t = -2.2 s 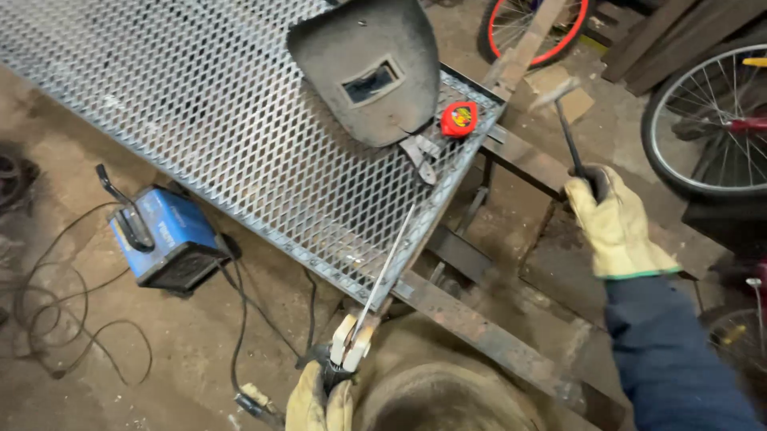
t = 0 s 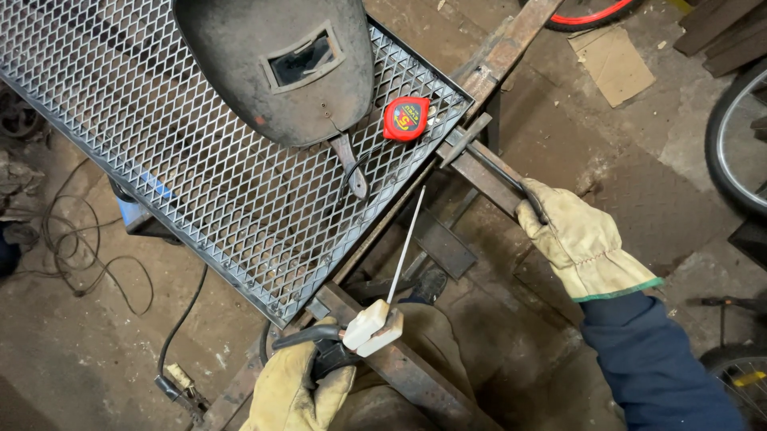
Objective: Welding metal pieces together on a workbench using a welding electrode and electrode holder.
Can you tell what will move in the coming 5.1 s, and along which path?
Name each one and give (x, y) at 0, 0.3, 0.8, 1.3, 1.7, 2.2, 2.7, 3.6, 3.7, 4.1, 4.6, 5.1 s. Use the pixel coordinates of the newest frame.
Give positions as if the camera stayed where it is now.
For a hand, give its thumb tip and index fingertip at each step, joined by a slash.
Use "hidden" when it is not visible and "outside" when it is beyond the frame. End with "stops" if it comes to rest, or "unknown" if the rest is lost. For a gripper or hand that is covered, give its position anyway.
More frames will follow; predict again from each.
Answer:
electrode holder with welding rod: hidden (390, 320) (435, 274) (440, 260) (439, 258) (437, 257) (435, 255) (404, 243) (359, 212) (403, 256) (311, 291) (306, 290)
chipping hammer with spring handle: (503, 175) (506, 176) (507, 178) (506, 176) (508, 179) (507, 179) (505, 180) (502, 180) (497, 175) (499, 190) (501, 189) (522, 198)
right hand: (530, 213)/(519, 190) (524, 210)/(524, 188) (524, 214)/(523, 194) (528, 225)/(521, 212) (527, 223)/(519, 205) (525, 223)/(517, 203) (522, 216)/(524, 187) (521, 218)/(518, 191) (521, 219)/(515, 194) (516, 220)/(508, 183) (515, 219)/(514, 188) (548, 232)/(535, 222)

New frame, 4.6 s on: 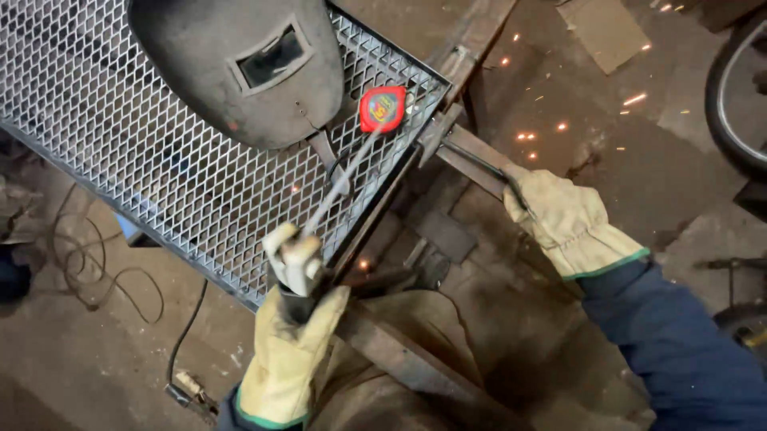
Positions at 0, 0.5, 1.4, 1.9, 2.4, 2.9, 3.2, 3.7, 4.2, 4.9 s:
electrode holder with welding rod: (298, 285) (297, 284) (419, 318) (438, 322) (439, 333) (431, 334) (430, 333) (431, 333) stops
chipping hammer with spring handle: (489, 166) (511, 175) (547, 195) (597, 221) stops
small gray metal piece: (438, 123) (438, 123) (438, 123) (451, 130) (481, 110) (472, 115) stops
left hand: (347, 297)/(331, 264) (334, 302)/(323, 287) (393, 344)/(382, 322) (405, 336)/(398, 314) (400, 333)/(401, 322) (394, 348)/(389, 319) (402, 347)/(390, 314) (408, 336)/(392, 307) (425, 264)/(406, 246) (413, 67)/(403, 46)
right hand: (509, 197)/(506, 164) (543, 208)/(529, 199) (566, 210)/(592, 180) (466, 137)/(466, 105) (464, 138)/(495, 122) (485, 130)/(498, 114) (481, 129)/(494, 115) (471, 131)/(479, 108) (474, 135)/(483, 112) (502, 140)/(516, 111)

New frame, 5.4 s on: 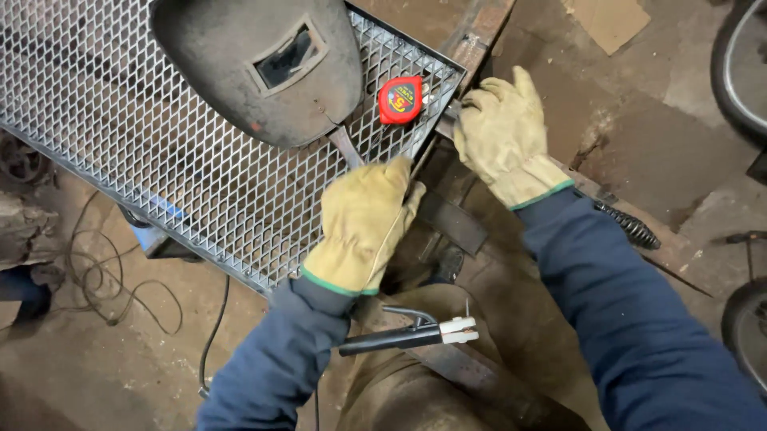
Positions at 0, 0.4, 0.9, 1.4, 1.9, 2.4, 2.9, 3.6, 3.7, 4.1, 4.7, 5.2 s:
red tape measure: (400, 99) (400, 99) (400, 99) (400, 99) (400, 99) (400, 99) (400, 99) (400, 99) (400, 99) (414, 154) (437, 244) (406, 230)
small gray metal piece: (454, 110) (455, 150) (455, 214) (439, 218) (456, 185) (460, 119) (457, 120) (460, 123) (464, 121) stops
left hand: (416, 186)/(404, 174) (448, 189)/(454, 188) (443, 208)/(454, 215) (419, 191)/(448, 221) (388, 187)/(434, 219) (376, 211)/(420, 235) (385, 212)/(423, 239) (418, 98)/(402, 73) (420, 85)/(397, 62) (413, 90)/(414, 59) (442, 284)/(424, 206) (437, 256)/(450, 217)
right hand: (465, 138)/(468, 115) (473, 192)/(469, 174) (472, 233)/(458, 199) (460, 234)/(463, 201) (467, 216)/(472, 179) (468, 141)/(477, 112) (469, 136)/(473, 113) (470, 139)/(471, 112) (471, 140)/(472, 112) (472, 149)/(489, 114) (449, 263)/(434, 222) (449, 255)/(446, 244)

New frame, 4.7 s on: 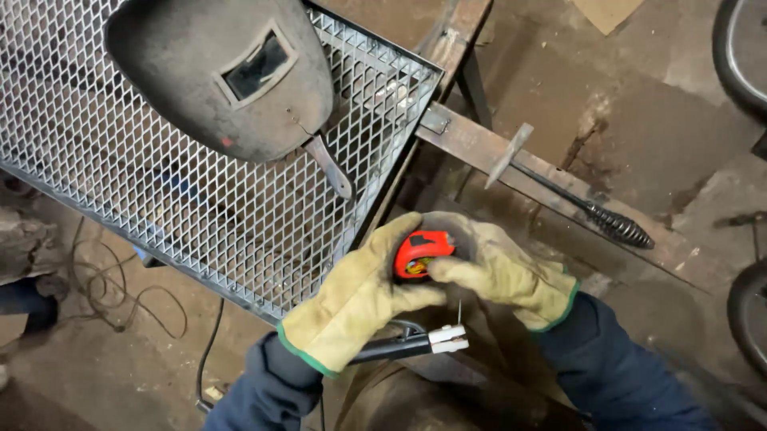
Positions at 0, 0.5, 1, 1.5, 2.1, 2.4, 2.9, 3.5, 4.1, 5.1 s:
red tape measure: (423, 254) (392, 240) (363, 228) (369, 185) (370, 181) (367, 183) (372, 182) (371, 182) (358, 193) (360, 199)
left hand: (431, 295)/(407, 214) (422, 267)/(431, 229) (377, 251)/(358, 234) (360, 244)/(363, 224) (344, 251)/(348, 229) (344, 255)/(345, 233) (339, 255)/(341, 238) (336, 259)/(339, 243) (354, 198)/(353, 185) (358, 189)/(346, 187)
right hand: (437, 271)/(421, 228) (437, 263)/(435, 250) (460, 138)/(467, 119) (417, 145)/(431, 113) (417, 139)/(426, 107) (421, 138)/(426, 112) (430, 131)/(433, 109) (427, 134)/(430, 111) (424, 141)/(433, 116) (427, 142)/(431, 121)

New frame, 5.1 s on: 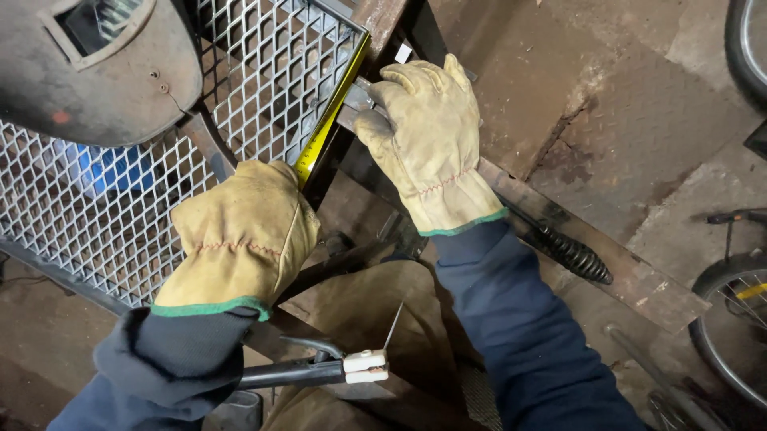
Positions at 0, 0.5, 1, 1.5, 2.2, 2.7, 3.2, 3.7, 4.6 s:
electrode holder with welding rod: (342, 370) (342, 370) (342, 370) (342, 370) (337, 346) (207, 348) (140, 368) (181, 360) (259, 353)
chipping hammer with spring handle: (523, 217) (523, 217) (523, 217) (446, 220) (478, 177) (432, 180) (408, 163) (413, 150) (392, 159)
red tape measure: (298, 177) (286, 181) (166, 233) (61, 226) outside stops
small gray metal piece: (360, 97) (357, 94) (346, 105) stops
left hand: (300, 164)/(287, 160) (289, 211)/(263, 210) (209, 240)/(183, 253) (150, 209)/(111, 203) (296, 335)/(293, 338) (221, 396)/(211, 360) (171, 407)/(192, 362) (201, 399)/(199, 358) (256, 387)/(241, 331)
right hand: (364, 113)/(369, 85) (364, 116)/(376, 89) (380, 117)/(407, 75) (472, 224)/(515, 203) (523, 202)/(537, 191) (486, 202)/(489, 161) (464, 195)/(462, 151) (480, 198)/(465, 169) (453, 192)/(453, 151)

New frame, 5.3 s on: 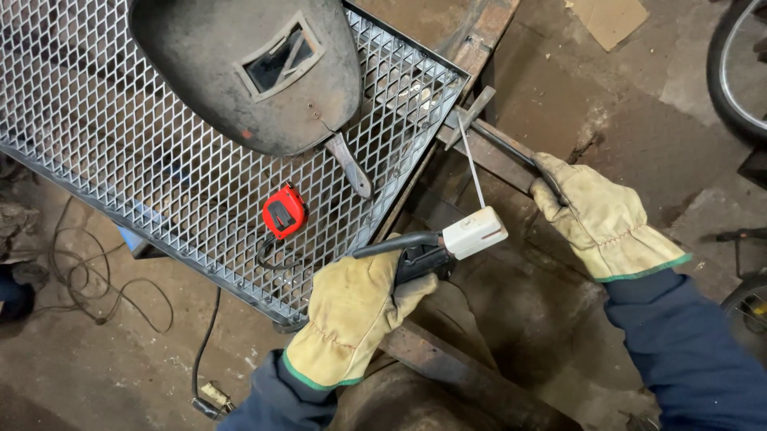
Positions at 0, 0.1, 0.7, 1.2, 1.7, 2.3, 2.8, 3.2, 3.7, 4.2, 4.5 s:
chipping hammer with spring handle: (515, 151) (516, 151) (516, 153) (516, 151) (517, 152) (517, 152) (519, 150) (517, 151) (518, 152) (521, 154) (531, 164)
right hand: (537, 191)/(539, 155) (537, 189)/(540, 154) (541, 188)/(543, 153) (539, 189)/(542, 156) (539, 190)/(541, 158) (540, 192)/(540, 154) (542, 190)/(543, 155) (542, 195)/(543, 156) (539, 191)/(540, 158) (546, 196)/(547, 162) (551, 205)/(557, 170)

